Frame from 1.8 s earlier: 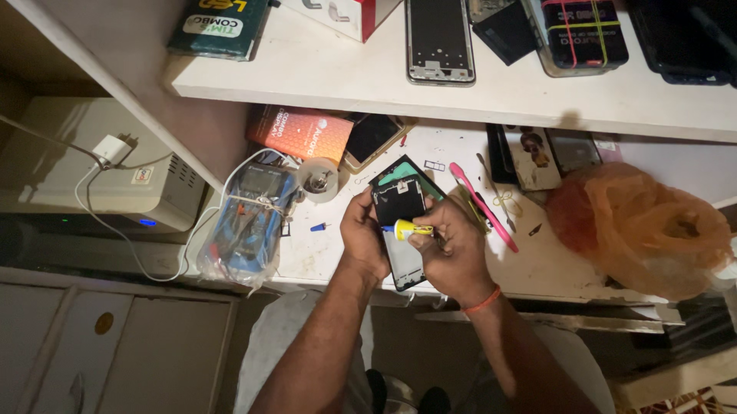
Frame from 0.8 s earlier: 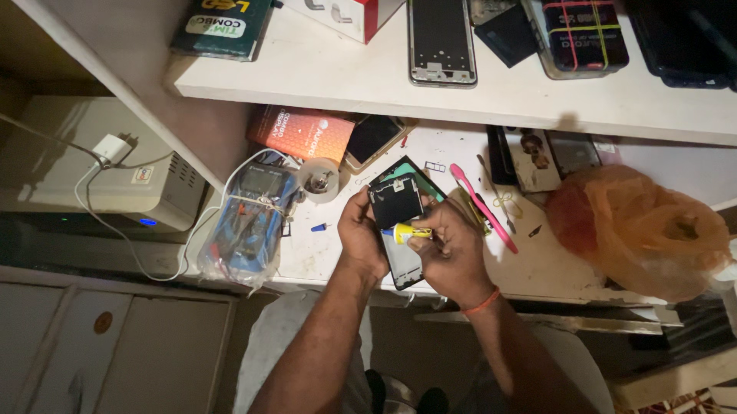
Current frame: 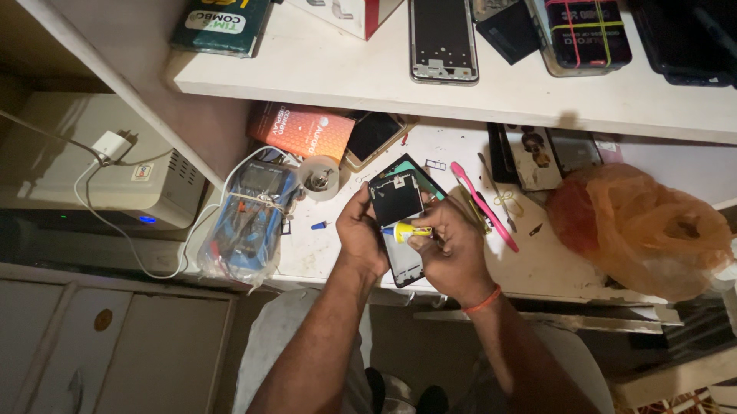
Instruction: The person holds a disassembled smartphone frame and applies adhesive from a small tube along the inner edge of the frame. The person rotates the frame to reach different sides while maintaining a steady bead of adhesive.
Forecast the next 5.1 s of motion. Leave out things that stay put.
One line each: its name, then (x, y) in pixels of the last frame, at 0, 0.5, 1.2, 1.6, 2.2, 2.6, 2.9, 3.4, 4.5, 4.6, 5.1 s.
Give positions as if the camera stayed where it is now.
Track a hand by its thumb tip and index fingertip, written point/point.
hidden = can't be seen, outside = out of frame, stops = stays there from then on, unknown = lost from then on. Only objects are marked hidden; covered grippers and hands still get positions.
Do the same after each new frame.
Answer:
left hand: (365, 185)/(405, 180) (361, 181)/(405, 177) (361, 181)/(403, 177) (361, 180)/(404, 175) (357, 180)/(401, 175) (356, 180)/(401, 176) (355, 180)/(402, 177) (354, 179)/(401, 175) (350, 179)/(398, 173) stops

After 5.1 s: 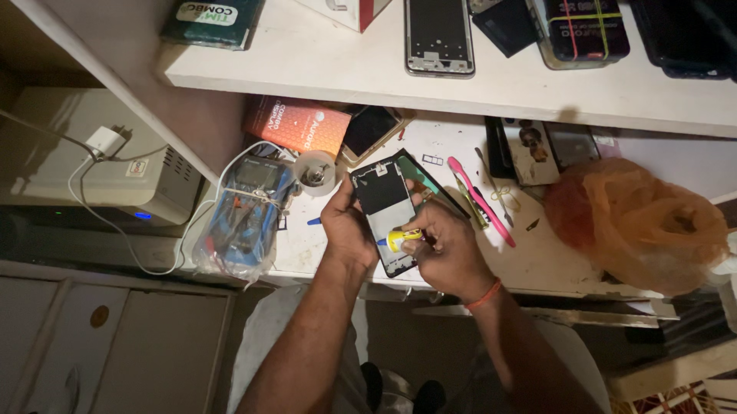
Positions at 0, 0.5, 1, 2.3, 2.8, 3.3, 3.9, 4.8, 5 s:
yellow glue tube with blue nozzle: (400, 239) (398, 242) (399, 244) (400, 250) (401, 251) stops
left hand: (345, 173)/(392, 168) (342, 172)/(388, 166) (342, 174)/(387, 167) (338, 171)/(383, 165) (336, 171)/(381, 166) (334, 171)/(379, 164) stops
right hand: (406, 243)/(406, 234) (404, 245)/(406, 236) (405, 245)/(408, 239) (407, 250)/(406, 245) stops

